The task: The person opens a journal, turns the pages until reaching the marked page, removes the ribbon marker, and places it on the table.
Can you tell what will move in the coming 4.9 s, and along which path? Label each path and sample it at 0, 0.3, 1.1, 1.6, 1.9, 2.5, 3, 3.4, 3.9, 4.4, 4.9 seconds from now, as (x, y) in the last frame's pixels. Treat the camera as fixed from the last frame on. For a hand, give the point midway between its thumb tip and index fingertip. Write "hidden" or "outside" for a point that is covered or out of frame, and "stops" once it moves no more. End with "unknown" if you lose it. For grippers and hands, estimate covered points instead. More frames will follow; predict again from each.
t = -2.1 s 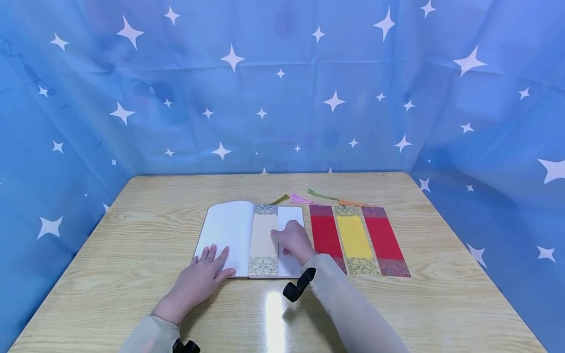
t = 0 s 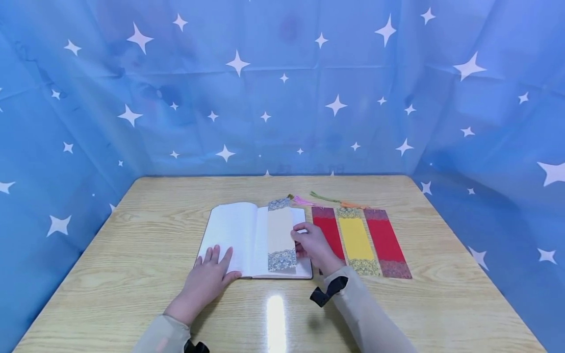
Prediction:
cream bookmark with patterned ends and tassel: (281, 234) (286, 232) (300, 229) (311, 228) (320, 230) (333, 233) (343, 234) (354, 234) (364, 234) (375, 232) (386, 233)
right hand: (298, 232) (304, 230) (319, 228) (329, 229) (339, 231) (353, 232) (364, 232) (375, 233) (385, 234) (395, 232) (407, 233)

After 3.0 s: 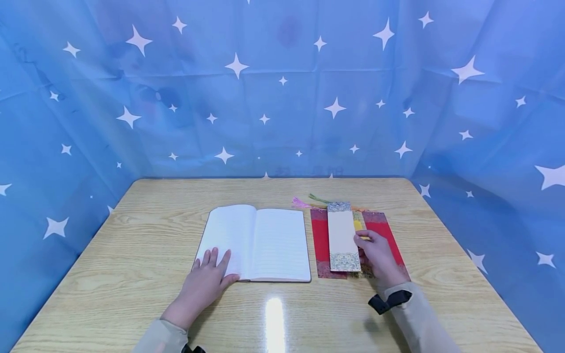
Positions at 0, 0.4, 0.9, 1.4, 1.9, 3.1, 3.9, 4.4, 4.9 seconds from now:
cream bookmark with patterned ends and tassel: (342, 236) (353, 237) (363, 236) (374, 234) (384, 235) (407, 238) (414, 242) stops
right hand: (362, 235) (373, 235) (383, 236) (394, 235) (405, 236) (432, 240) (440, 246) (435, 244) (411, 236)

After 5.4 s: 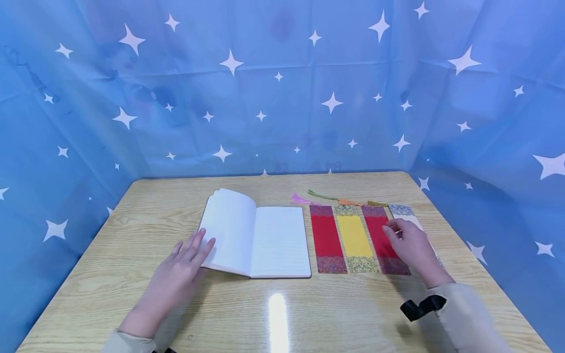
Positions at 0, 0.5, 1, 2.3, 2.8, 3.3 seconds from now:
gray-covered journal: (254, 238) (260, 237) (273, 237) (280, 238) stops
left hand: (215, 255) (225, 240) (246, 241) (278, 263) unknown
right hand: (392, 226) (379, 222) (355, 221) (302, 247) (301, 254) (301, 257)

